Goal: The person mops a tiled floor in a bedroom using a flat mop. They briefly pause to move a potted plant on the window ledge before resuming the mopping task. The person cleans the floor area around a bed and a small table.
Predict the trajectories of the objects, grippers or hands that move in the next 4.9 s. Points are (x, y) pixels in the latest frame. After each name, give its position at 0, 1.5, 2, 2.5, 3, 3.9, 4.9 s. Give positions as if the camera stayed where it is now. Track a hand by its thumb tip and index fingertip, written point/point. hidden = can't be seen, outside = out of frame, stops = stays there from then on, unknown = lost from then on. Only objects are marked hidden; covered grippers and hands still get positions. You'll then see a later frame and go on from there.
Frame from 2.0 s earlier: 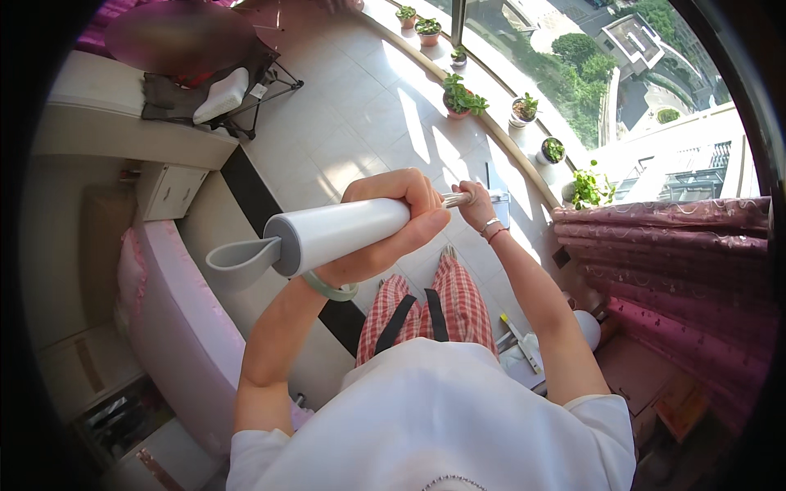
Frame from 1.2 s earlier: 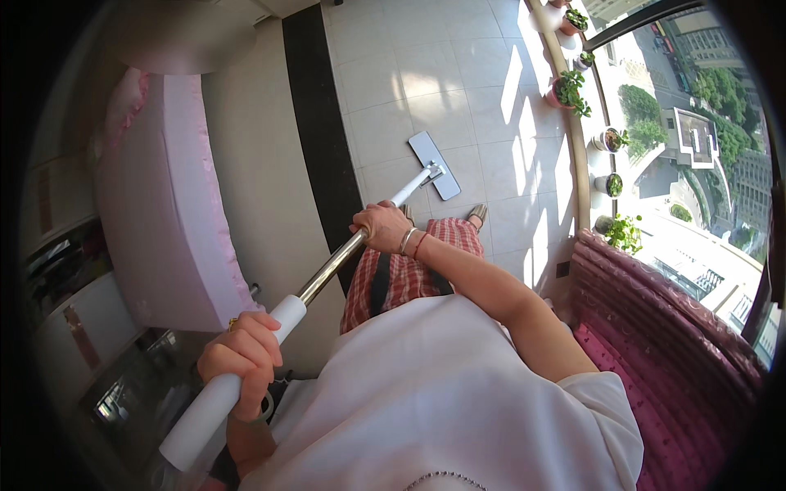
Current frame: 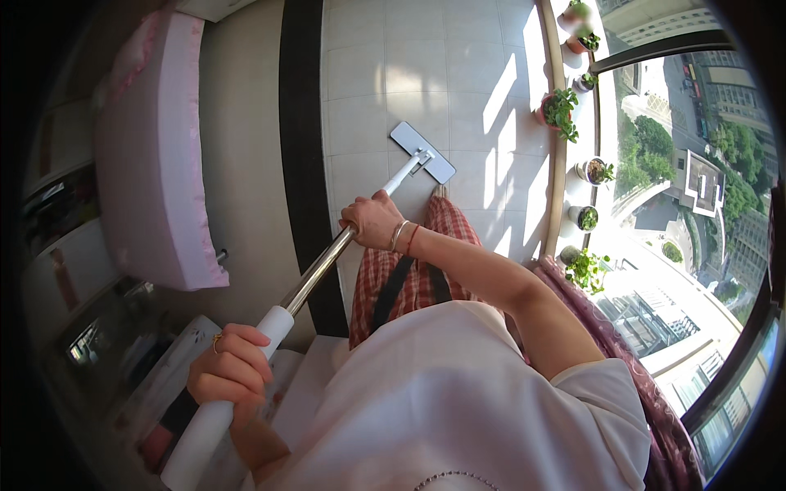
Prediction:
white flat mop with metal pole: (340, 243) (431, 280) (300, 330) (405, 318) (355, 319) (475, 343) (548, 168)
left hand: (268, 391)/(247, 390) (380, 362)/(365, 367) (241, 427)/(232, 427) (341, 404)/(327, 404) (281, 398)/(269, 399) (445, 414)/(434, 415) (584, 290)/(583, 296)
right hand: (349, 225)/(352, 225) (443, 240)/(449, 246) (304, 296)/(312, 297) (412, 280)/(419, 285) (365, 280)/(368, 283) (486, 291)/(482, 300) (510, 130)/(510, 141)

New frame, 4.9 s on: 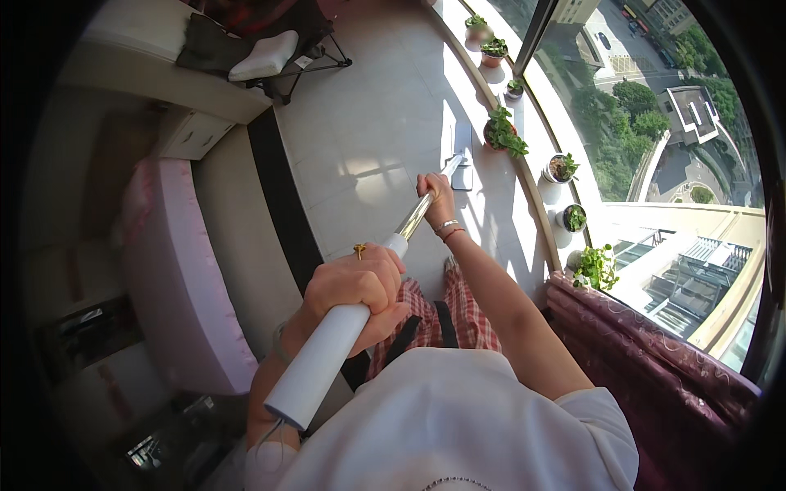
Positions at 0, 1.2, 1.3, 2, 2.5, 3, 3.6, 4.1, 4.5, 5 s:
white flat mop with metal pole: (420, 209) (396, 15) (396, 10) outside outside outside outside outside outside outside
left hand: (397, 309)/(371, 315) outside outside outside outside outside outside outside outside outside
right hand: (418, 184)/(423, 193) (403, 37)/(408, 39) (402, 33)/(408, 34) outside outside outside outside outside outside outside

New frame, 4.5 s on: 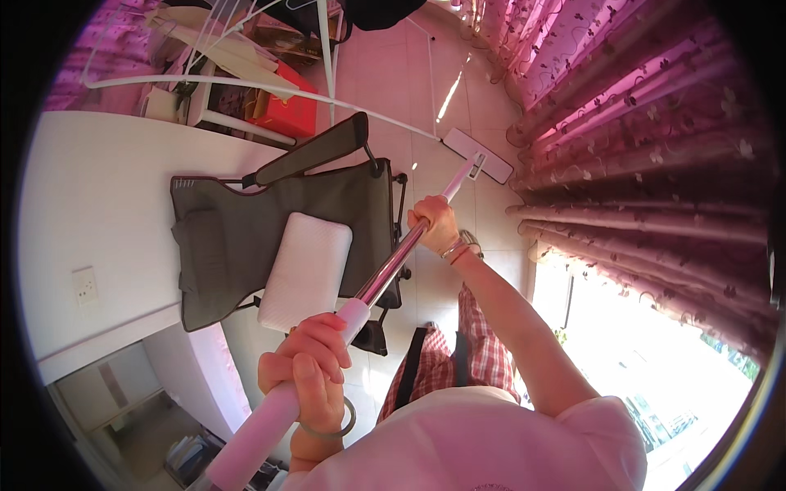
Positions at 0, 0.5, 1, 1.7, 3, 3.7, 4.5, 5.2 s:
white flat mop with metal pole: (410, 241) (376, 432) (376, 439) (392, 409) outside (459, 443) outside outside
left hand: (307, 353)/(307, 370) outside outside outside outside outside outside outside
right hand: (412, 218)/(420, 222) (388, 379)/(390, 381) (390, 378)/(387, 378) (396, 352)/(395, 353) (387, 444)/(396, 445) (457, 379)/(458, 380) (355, 466)/(361, 469) (373, 478)/(378, 477)

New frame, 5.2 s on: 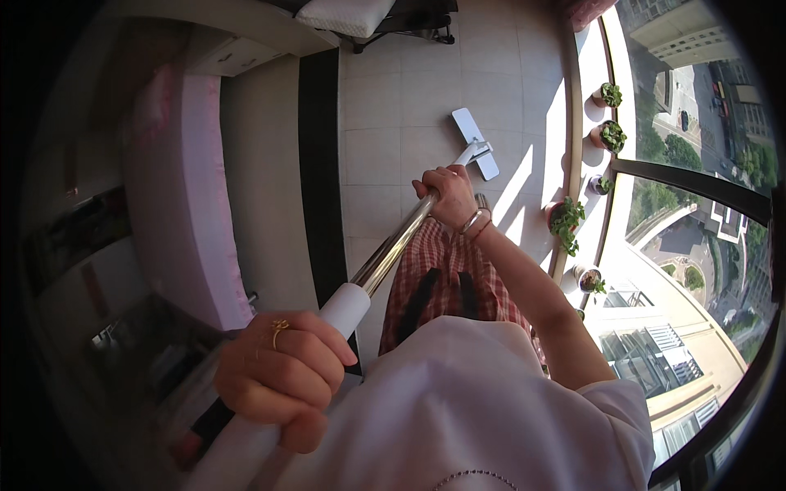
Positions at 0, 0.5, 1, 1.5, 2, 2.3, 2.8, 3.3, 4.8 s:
white flat mop with metal pole: (418, 216) (487, 197) (336, 309) (309, 348) (459, 217) (429, 212) (305, 334) (299, 314) (281, 204)
left hand: (340, 403)/(301, 403) (464, 300)/(447, 310) (289, 420)/(272, 424) (283, 457)/(266, 454) (439, 289)/(425, 300) (393, 276)/(383, 287) (269, 405)/(269, 412) (269, 390)/(258, 398) (246, 275)/(246, 281)
right hand: (419, 185)/(429, 189) (484, 169)/(495, 169) (357, 269)/(365, 268) (339, 315)/(335, 314) (466, 178)/(473, 183) (444, 176)/(449, 178) (325, 305)/(325, 304) (325, 273)/(329, 275) (303, 183)/(303, 183)

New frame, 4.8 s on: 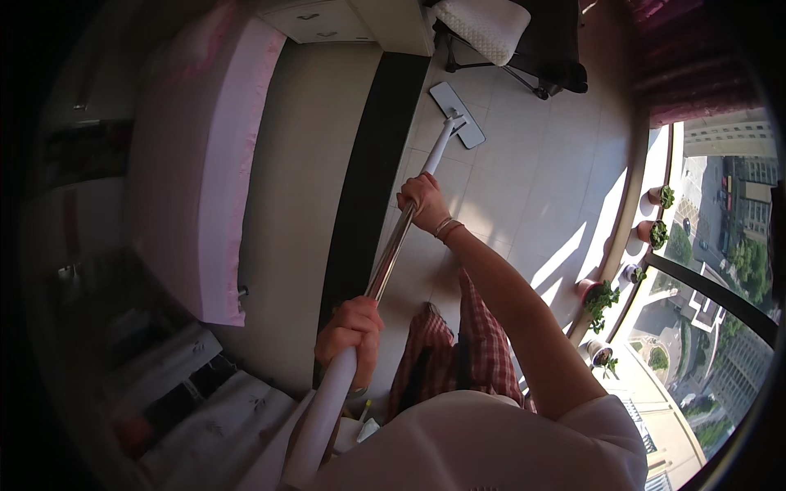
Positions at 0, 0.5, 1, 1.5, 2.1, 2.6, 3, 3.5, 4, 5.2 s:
white flat mop with metal pole: (402, 227) (336, 386) (362, 410) (496, 254) (429, 336) (360, 413) (449, 362) (595, 227) (526, 340) (487, 361)
left hand: (372, 333)/(368, 341) (288, 464)/(289, 471) outside (489, 363)/(475, 375) (390, 443)/(382, 447) outside outside/(397, 489) (607, 282)/(602, 292) (497, 417)/(487, 426) (459, 431)/(449, 441)
right hand: (403, 201)/(405, 202) (351, 350)/(354, 346) (372, 363)/(375, 359) (490, 209)/(492, 209) (435, 292)/(435, 292) (370, 380)/(371, 375) (445, 332)/(448, 327) (584, 198)/(582, 201) (526, 296)/(528, 302) (500, 304)/(504, 309)

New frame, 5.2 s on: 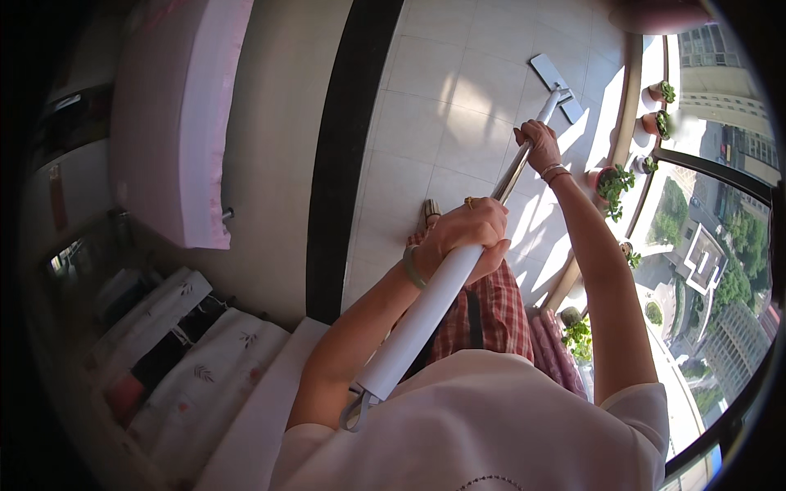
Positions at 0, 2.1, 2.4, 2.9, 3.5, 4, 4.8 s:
white flat mop with metal pole: (516, 168) (295, 321) (386, 280) (458, 281) (535, 337) (552, 306) (306, 309)
left hand: (502, 236)/(490, 246) (239, 405)/(231, 405) (312, 382)/(307, 379) (400, 378)/(389, 385) (524, 461)/(510, 458) (538, 376)/(533, 383) (242, 405)/(231, 403)
right hand: (516, 133)/(521, 140) (315, 287)/(323, 287) (405, 239)/(411, 242) (460, 237)/(463, 242) (515, 273)/(513, 283) (551, 261)/(550, 268) (320, 263)/(327, 266)

